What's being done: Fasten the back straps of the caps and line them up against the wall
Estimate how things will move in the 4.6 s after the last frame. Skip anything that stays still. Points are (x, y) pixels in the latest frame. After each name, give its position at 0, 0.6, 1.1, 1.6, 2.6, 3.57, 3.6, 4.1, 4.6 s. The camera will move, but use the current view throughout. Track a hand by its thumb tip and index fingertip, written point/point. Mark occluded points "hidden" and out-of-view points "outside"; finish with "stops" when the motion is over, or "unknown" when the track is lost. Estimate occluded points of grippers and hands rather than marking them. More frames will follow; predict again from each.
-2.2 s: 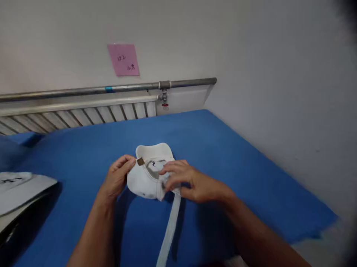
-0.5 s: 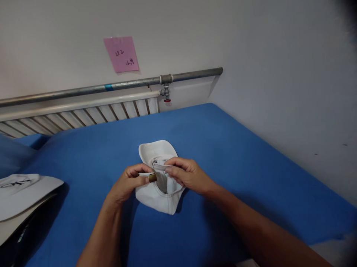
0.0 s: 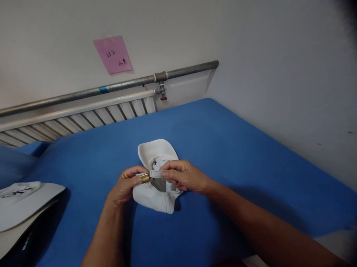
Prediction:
left hand: (146, 177)/(147, 175) (148, 179)/(149, 176) (149, 179)/(151, 176) (151, 176)/(152, 174) (152, 185)/(152, 171) (154, 178)/(153, 169) stops

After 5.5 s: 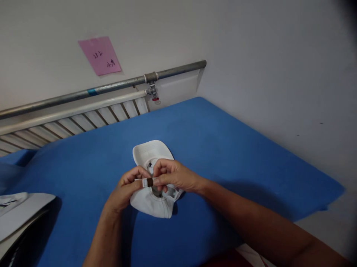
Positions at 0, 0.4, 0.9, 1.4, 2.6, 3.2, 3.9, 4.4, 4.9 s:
white baseball cap with navy polo logo: (155, 179) (155, 180) (155, 180) (155, 180) (155, 184) (156, 184) (155, 185) (155, 186) (152, 189)
left hand: (148, 180)/(148, 179) (146, 183)/(147, 183) (146, 181)/(146, 184) (146, 183)/(146, 183) (139, 178)/(144, 172) (143, 183)/(144, 175) (144, 184)/(145, 177) (146, 185)/(149, 174) (148, 193)/(153, 189)
right hand: (153, 181)/(156, 176) (157, 185)/(156, 177) (156, 185)/(156, 177) (160, 186)/(157, 176) (156, 183)/(154, 179) (155, 186)/(154, 184) (151, 183)/(158, 184) (152, 185)/(154, 183) (153, 191)/(156, 189)

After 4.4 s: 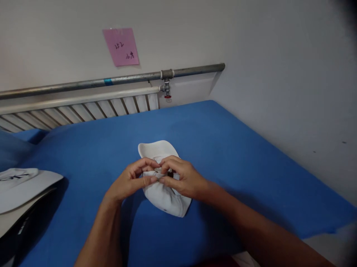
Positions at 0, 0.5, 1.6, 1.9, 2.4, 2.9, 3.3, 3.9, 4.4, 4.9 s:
left hand: (156, 178)/(159, 168) (155, 186)/(160, 184) (158, 178)/(158, 163) (159, 178)/(158, 163) (158, 176)/(156, 163) (158, 177)/(157, 165) (158, 178)/(157, 165) (160, 180)/(159, 169) (158, 177)/(162, 176) (162, 180)/(161, 183)
right hand: (161, 179)/(164, 178) (162, 185)/(165, 183) (165, 175)/(166, 178) (164, 174)/(165, 179) (165, 173)/(162, 172) (163, 174)/(160, 171) (162, 179)/(160, 175) (162, 179)/(164, 180) (165, 178)/(168, 178) (165, 178)/(171, 180)

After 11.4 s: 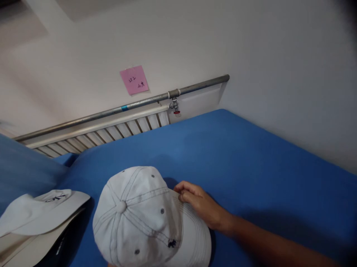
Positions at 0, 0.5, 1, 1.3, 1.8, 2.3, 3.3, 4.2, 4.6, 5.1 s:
white baseball cap with navy polo logo: (150, 221) (155, 215) (165, 194) (171, 182) (168, 190) (173, 193) (178, 192) (168, 197) (163, 195) (168, 195)
right hand: (180, 197)/(175, 197) (181, 194)/(179, 192) (183, 183)/(181, 179) (186, 177)/(185, 174) (189, 171)/(185, 170) (191, 165)/(189, 166) (194, 156)/(188, 157) (190, 167)/(189, 171) (187, 169)/(187, 173) (190, 166)/(173, 173)

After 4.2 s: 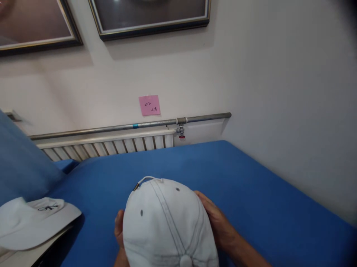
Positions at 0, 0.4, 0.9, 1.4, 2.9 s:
white baseball cap with navy polo logo: (169, 226) (164, 223) (171, 223) (170, 227) (182, 204)
right hand: (194, 196)/(192, 200) (190, 198)/(189, 202) (194, 195)/(177, 200) (189, 183)/(183, 188) (208, 202)/(207, 201)

